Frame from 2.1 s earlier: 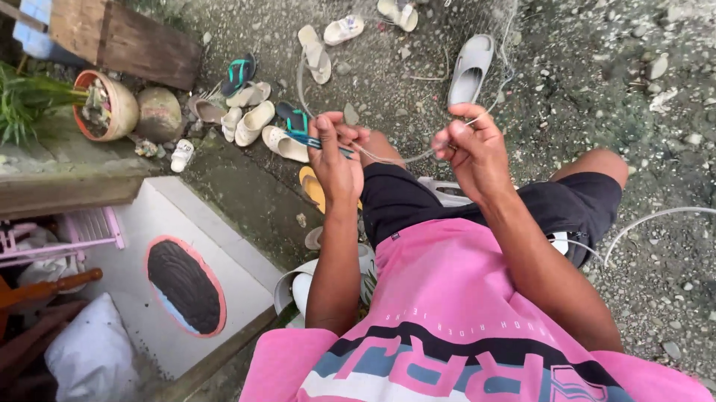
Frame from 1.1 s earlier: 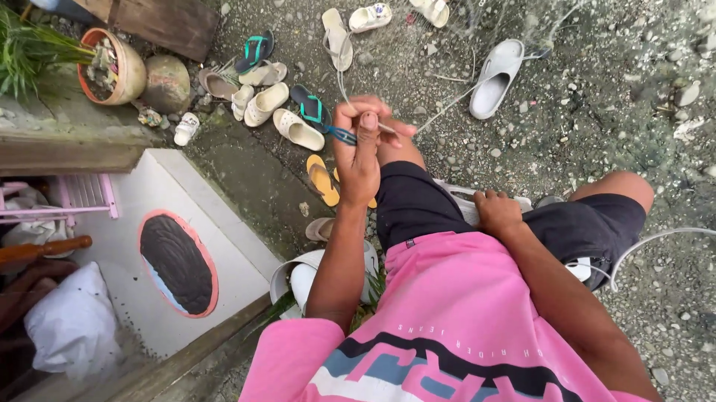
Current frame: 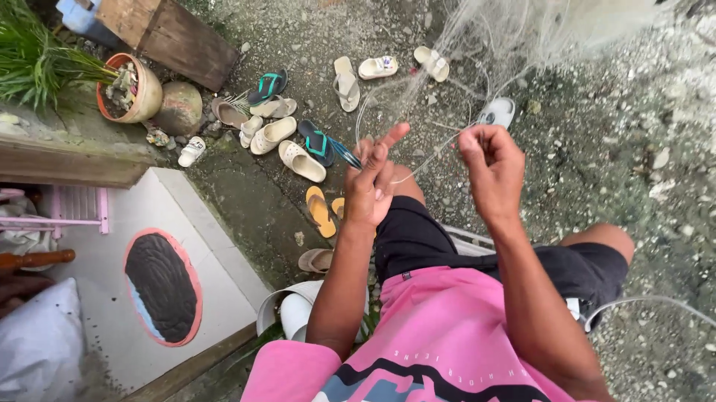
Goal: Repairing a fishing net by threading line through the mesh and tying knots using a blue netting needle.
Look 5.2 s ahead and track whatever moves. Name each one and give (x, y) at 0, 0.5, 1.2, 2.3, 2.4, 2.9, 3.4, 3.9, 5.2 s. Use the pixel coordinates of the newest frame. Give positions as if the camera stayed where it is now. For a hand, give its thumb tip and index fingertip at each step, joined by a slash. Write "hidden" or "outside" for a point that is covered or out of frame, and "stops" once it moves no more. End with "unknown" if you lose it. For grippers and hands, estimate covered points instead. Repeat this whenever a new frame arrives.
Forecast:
blue netting needle: (346, 154) (353, 143) (421, 166) (427, 174) (427, 174) (413, 183) (424, 173) (415, 176) (418, 193)
blue-handled scissors: hidden (469, 206) (496, 215) (504, 233) (504, 234) (492, 232) (488, 232) (490, 228) hidden
translucent fishing net with edge line: (431, 156) (436, 173) (472, 181) (473, 201) (474, 201) (464, 202) (462, 204) (461, 201) (456, 182)
left hand: (381, 144)/(371, 166) (381, 137)/(369, 149) (465, 170)/(468, 164) (461, 195)/(465, 186) (462, 189)/(465, 185) (444, 184)/(448, 179) (456, 198)/(458, 180) (437, 177)/(440, 178) (439, 190)/(443, 190)
right hand: (463, 135)/(463, 136) (468, 162)/(476, 159) (490, 182)/(514, 183) (502, 196)/(520, 191) (505, 197)/(520, 191) (482, 199)/(503, 191) (471, 199)/(494, 192) (477, 195)/(500, 189) (462, 190)/(458, 190)

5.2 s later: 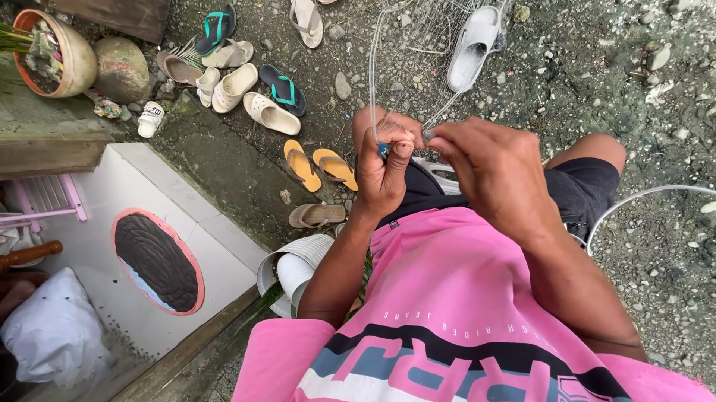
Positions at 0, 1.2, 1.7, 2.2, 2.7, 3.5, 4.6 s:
blue netting needle: (383, 148) (353, 122) (374, 112) (409, 116) (388, 130) (407, 160) (376, 107)
blue-handled scissors: hidden (442, 172) (445, 173) (462, 174) (455, 177) hidden (500, 168)
translucent fishing net with edge line: (425, 130) (423, 132) (423, 143) (458, 134) (444, 138) (442, 121) (456, 130)
left hand: (406, 143)/(412, 140) (400, 116)/(381, 119) (395, 110)/(403, 101) (454, 138)/(457, 122) (441, 134)/(439, 122) (431, 138)/(437, 123) (409, 97)/(422, 88)
right hand: (433, 139)/(429, 139) (452, 134)/(450, 131) (452, 142)/(450, 137) (464, 148)/(466, 143) (447, 155)/(445, 150) (454, 135)/(451, 117) (504, 115)/(503, 107)

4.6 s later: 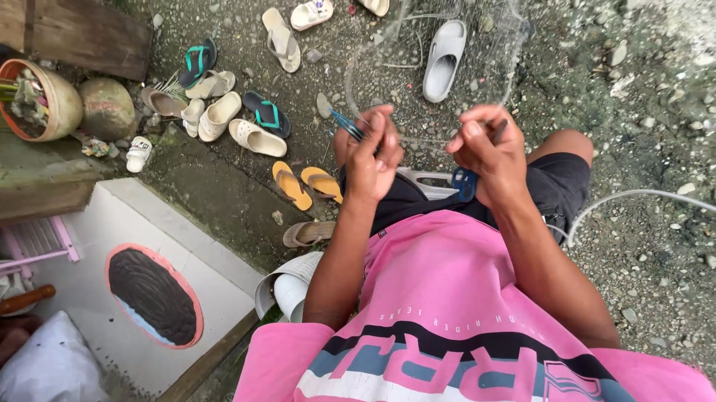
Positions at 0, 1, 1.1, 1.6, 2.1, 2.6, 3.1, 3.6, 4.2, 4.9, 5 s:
blue netting needle: (349, 127) (383, 135) (377, 143) (380, 155) (387, 145) (369, 134) (374, 115) (382, 113) (388, 116) stops
blue-handled scissors: (470, 173) (505, 181) (500, 180) (492, 173) (492, 158) (490, 165) (488, 174) (443, 151) (444, 151) (468, 193) (468, 193)
translucent fishing net with edge line: (425, 142) (466, 161) (459, 159) (451, 143) (456, 149) (443, 156) stops
left hand: (379, 116)/(390, 106) (445, 139)/(407, 161) (435, 139)/(399, 165) (444, 144)/(403, 174) (453, 146)/(409, 165) (417, 147)/(388, 156) (418, 127)/(391, 142) (422, 132)/(407, 139) (432, 132)/(414, 142) stops
right hand: (467, 125)/(466, 117) (514, 133)/(510, 127) (505, 132)/(501, 125) (453, 148)/(457, 137) (455, 157)/(456, 149) (510, 146)/(503, 138) (442, 168)/(444, 162) (438, 159)/(439, 147) (442, 157)/(441, 143) (439, 169)/(438, 163) (438, 167)/(438, 159)

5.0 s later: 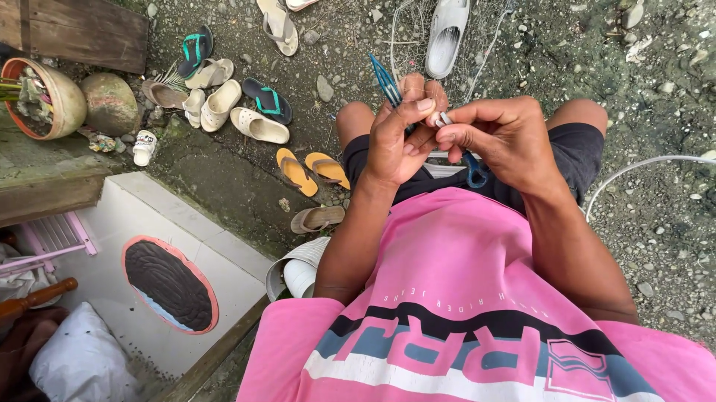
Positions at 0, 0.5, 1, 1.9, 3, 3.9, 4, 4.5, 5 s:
blue netting needle: (387, 84) (386, 85) (375, 98) (373, 138) (399, 139) (351, 105) (355, 112) (385, 121) (328, 99)
blue-handled scissors: (470, 162) (476, 164) (485, 137) (443, 111) (431, 108) (431, 154) (429, 156) (454, 168) hidden
translucent fishing net with edge line: (439, 119) (443, 120) (450, 100) (427, 104) (421, 102) (398, 109) (395, 117) (418, 125) (394, 109)
left hand: (431, 101)/(413, 112) (429, 98)/(414, 113) (419, 107)/(397, 123) (405, 124)/(381, 150) (410, 126)/(396, 149) (375, 104)/(376, 123) (379, 104)/(384, 128) (406, 123)/(410, 139) (343, 89)/(347, 111)
right hand: (438, 136)/(437, 129) (444, 138)/(443, 128) (468, 106)/(461, 104) (438, 117)/(435, 110) (432, 113)/(430, 116) (403, 116)/(406, 111) (400, 116)/(402, 114) (426, 117)/(422, 116) (433, 161)/(427, 161)

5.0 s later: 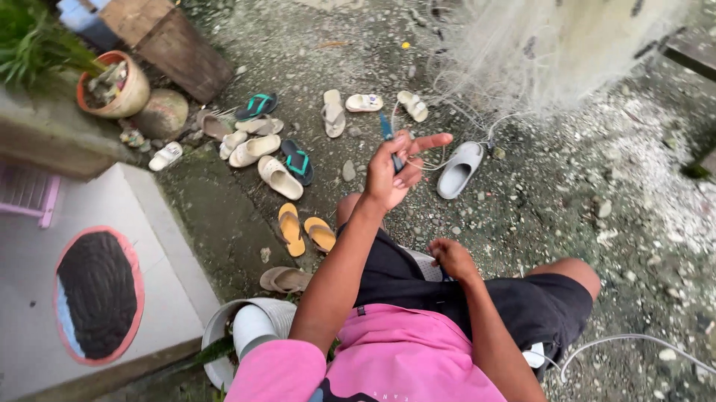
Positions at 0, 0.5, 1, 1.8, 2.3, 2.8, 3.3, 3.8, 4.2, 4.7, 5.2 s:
blue netting needle: (390, 140) (403, 138) (405, 137) (408, 130) (499, 147) (622, 170) (523, 173) (542, 189) (551, 193) (554, 193) (544, 191)
translucent fishing net with edge line: (436, 165) (445, 160) (449, 161) (448, 158) (481, 131) (480, 181) (472, 180) (477, 191) (483, 199) (482, 208) (483, 205)
left hand: (405, 137)/(400, 154) (419, 133)/(412, 153) (422, 132)/(413, 153) (427, 129)/(423, 152) (466, 170)/(473, 170) (452, 163)/(448, 172) (446, 158)/(444, 171) (431, 146)/(437, 159) (435, 160)/(445, 161) (448, 176)/(452, 161) (459, 186)/(460, 169)
right hand: (432, 252)/(427, 250) (427, 274)/(424, 269) (373, 279)/(385, 249) (401, 277)/(395, 278) (442, 159)/(445, 152) (637, 172)/(616, 159) (508, 163)/(500, 158) (517, 176)/(515, 175) (526, 180)/(524, 179) (534, 180)/(529, 180) (513, 177)/(534, 171)

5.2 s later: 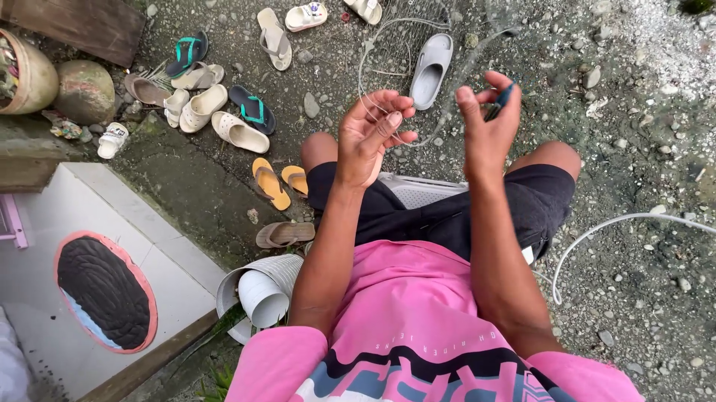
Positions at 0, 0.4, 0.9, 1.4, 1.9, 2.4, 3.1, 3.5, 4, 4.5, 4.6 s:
blue netting needle: (502, 98) (446, 106) (431, 104) (435, 94) (433, 97) hidden hidden (439, 80) (420, 89) (398, 90) (402, 90)
blue-handled scissors: hidden hidden hidden hidden hidden hidden hidden (423, 129) (401, 133) (387, 122) (393, 121)
translucent fishing net with edge line: (431, 136) (402, 110) (391, 110) (397, 110) (392, 108) (366, 94) (379, 85) (390, 97) (378, 104) (357, 102) (362, 99)
left hand: (397, 120)/(395, 97) (391, 111)/(401, 95) (364, 105)/(378, 89) (378, 105)/(373, 98) (375, 103)/(366, 100) (331, 84)/(313, 81) (343, 75)/(324, 75) (383, 97)/(370, 96) (359, 106)/(349, 98) (356, 104)/(347, 97) (353, 97)/(345, 93)
right hand: (463, 89)/(488, 75) (418, 97)/(413, 89) (400, 110)/(402, 109) (404, 105)/(406, 106) (401, 108)/(403, 105) (425, 207)/(427, 204) (422, 202)/(421, 183) (393, 98)/(395, 86) (391, 99)/(387, 99) (361, 103)/(361, 98) (368, 102)/(369, 98)

